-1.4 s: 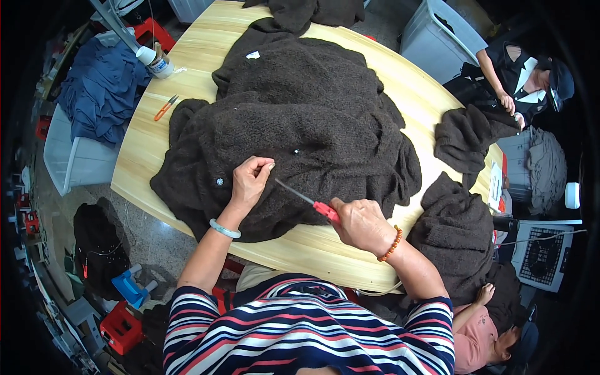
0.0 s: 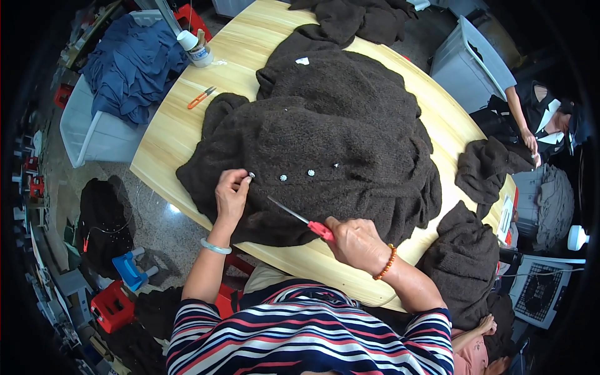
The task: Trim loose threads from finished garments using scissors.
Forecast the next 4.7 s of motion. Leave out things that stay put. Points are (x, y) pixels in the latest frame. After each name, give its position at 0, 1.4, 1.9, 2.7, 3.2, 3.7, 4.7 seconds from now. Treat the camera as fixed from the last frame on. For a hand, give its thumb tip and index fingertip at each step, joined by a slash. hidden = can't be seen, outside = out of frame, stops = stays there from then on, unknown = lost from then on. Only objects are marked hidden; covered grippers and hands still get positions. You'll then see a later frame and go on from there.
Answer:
red-handled thread trimming tool: (312, 225) (372, 286) (372, 237) (399, 257) (396, 289) (411, 277) (392, 199)
dark brown knit cardigan: (314, 173) (333, 225) (340, 243) (331, 249) stops
dark brown knit cardigan: (486, 169) (486, 169) (486, 169) (486, 169) (464, 182) (495, 205) (394, 136)
left hand: (246, 179)/(245, 173) (296, 276)/(298, 272) (287, 271)/(284, 260) (317, 179)/(330, 145) (416, 167)/(444, 158) (392, 120)/(413, 122) (346, 175)/(363, 158)
right hand: (329, 238)/(333, 228) (375, 298)/(373, 282) (376, 251)/(375, 238) (393, 270)/(399, 256) (388, 295)/(397, 286) (402, 285)/(412, 273) (395, 216)/(403, 210)

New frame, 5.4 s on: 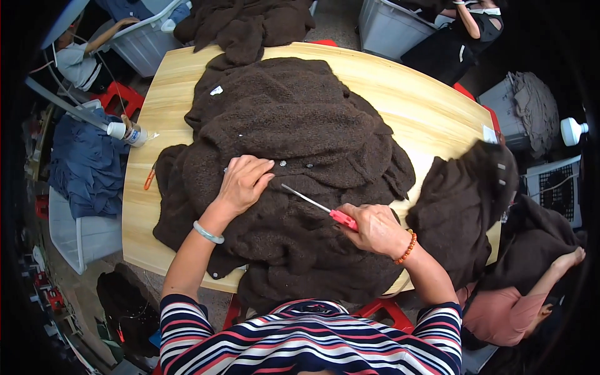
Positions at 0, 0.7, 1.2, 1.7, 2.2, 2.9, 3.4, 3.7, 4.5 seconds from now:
red-handled thread trimming tool: (332, 213) (347, 199) (341, 201) (324, 208) (321, 212) (299, 235) (265, 243) (325, 216) (465, 167)
dark brown knit cardigan: (286, 159) (305, 153) (305, 151) (302, 154) (303, 156) (291, 154) (286, 164) (275, 174) (333, 157)
left hand: (271, 179)/(272, 162) (300, 160)/(303, 157) (288, 167)/(296, 156) (271, 175)/(272, 168) (277, 175)/(277, 164) (212, 80)/(198, 63) (234, 212)/(234, 204) (286, 214)/(293, 204) (255, 167)/(246, 133)
right hand: (342, 229)/(343, 213) (353, 219)/(362, 211) (347, 218)/(355, 210) (334, 224)/(342, 219) (333, 227)/(341, 220) (317, 246)/(308, 231) (275, 257)/(270, 243) (315, 241)/(318, 231) (455, 177)/(459, 169)

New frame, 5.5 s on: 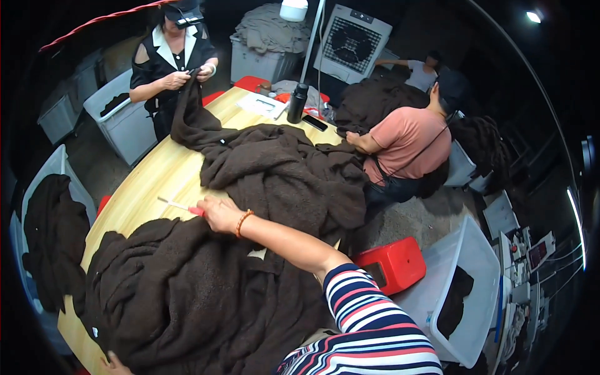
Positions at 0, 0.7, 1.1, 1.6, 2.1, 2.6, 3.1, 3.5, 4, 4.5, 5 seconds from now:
red-handled thread trimming tool: (190, 209) (228, 280) (209, 320) (154, 215) (179, 273) (175, 301) (180, 284) (175, 299) (177, 302) (177, 309) (176, 324)
dark brown knit cardigan: (173, 281) (175, 298) (179, 307) (162, 301) (165, 291) stops
left hand: (122, 341)/(104, 335) (173, 360)/(165, 349) outside (136, 362)/(133, 360) (176, 306)/(156, 290) (181, 308)/(165, 292) (180, 308)/(165, 295) (177, 316)/(164, 303) (164, 331)/(145, 317) (158, 322)/(146, 319) (156, 327)/(152, 326)
right hand: (208, 214)/(205, 209) (237, 286)/(231, 282) (229, 324)/(215, 317) (168, 226)/(156, 207) (190, 278)/(187, 267) (186, 301)/(186, 288) (191, 285)/(192, 273) (191, 297)/(193, 289) (188, 303)/(189, 293) (188, 310)/(187, 300) (186, 323)/(184, 311)

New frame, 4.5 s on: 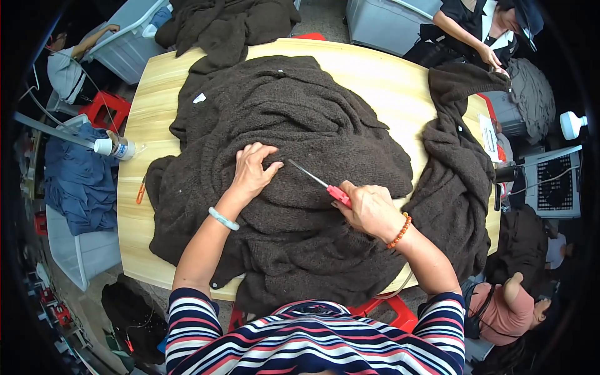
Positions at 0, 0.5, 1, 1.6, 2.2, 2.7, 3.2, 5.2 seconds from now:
red-handled thread trimming tool: (329, 188) (310, 195) (349, 191) (344, 194) (317, 195) (313, 206) (299, 204) (277, 231)
dark brown knit cardigan: (305, 159) (306, 156) (310, 154) (309, 156) (303, 156) (300, 156) (300, 159) (317, 166)
left hand: (280, 166)/(273, 151) (271, 165)/(267, 160) (305, 161)/(299, 149) (279, 166)/(274, 149) (273, 167)/(260, 167) (253, 167)/(252, 161) (248, 176)/(251, 175) (240, 183)/(243, 176)
right hand: (337, 202)/(347, 196) (321, 207)/(332, 198) (357, 206)/(367, 200) (350, 211)/(360, 203) (327, 211)/(336, 203) (323, 221)/(332, 213) (312, 218)/(321, 210) (298, 241)/(306, 235)

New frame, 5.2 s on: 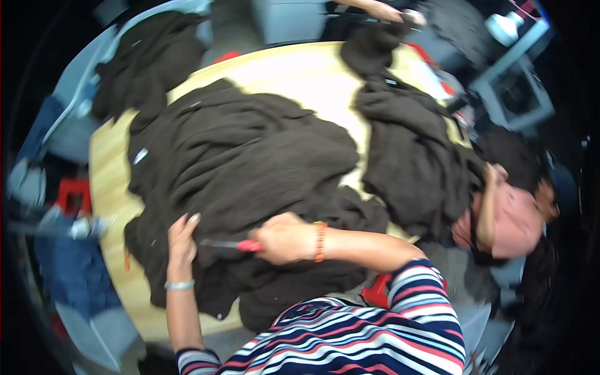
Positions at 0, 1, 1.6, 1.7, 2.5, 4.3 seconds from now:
red-handled thread trimming tool: (239, 245) (254, 238) (272, 203) (274, 204) (309, 198) (476, 123)
dark brown knit cardigan: (262, 173) (241, 176) (239, 168) (240, 167) (262, 161) (404, 150)
left hand: (198, 216)/(199, 209) (207, 215)/(208, 210) (169, 175)/(167, 169) (168, 173)/(167, 167) (189, 179)/(193, 171) (438, 227)/(447, 216)
right hand: (261, 247)/(267, 239) (270, 245)/(274, 233) (279, 216)/(284, 205) (281, 217)/(285, 206) (314, 213)/(319, 203) (465, 128)/(465, 131)

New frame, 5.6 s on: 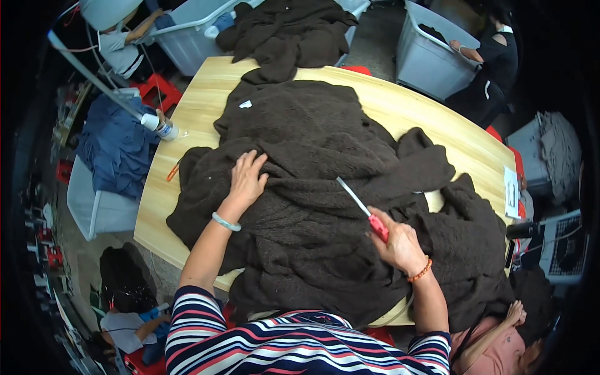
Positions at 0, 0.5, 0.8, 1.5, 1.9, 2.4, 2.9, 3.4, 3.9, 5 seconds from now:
red-handled thread trimming tool: (371, 217) (295, 201) (323, 187) (390, 222) (374, 250) (358, 232) (339, 237) (354, 232) (362, 251) (373, 255)
dark brown knit cardigan: (323, 178) (310, 177) (313, 174) (309, 187) (333, 183) (343, 176) (348, 173) (343, 176) (348, 173) (349, 176)
left hand: (263, 175)/(262, 155) (256, 176)/(257, 165) (256, 169)/(260, 158) (245, 148)/(257, 150) (276, 158)/(283, 161) (284, 143)/(288, 142) (298, 172)/(297, 168) (303, 211)/(294, 188) (322, 208)/(324, 186) (330, 210)/(332, 205)
right hand: (372, 234)/(374, 208) (304, 216)/(309, 204) (323, 205)/(326, 188) (383, 240)/(385, 227) (371, 263)/(377, 248) (354, 248)/(361, 241) (343, 251)/(351, 247) (354, 247)/(362, 241) (363, 269)/(370, 261) (375, 266)/(382, 263)

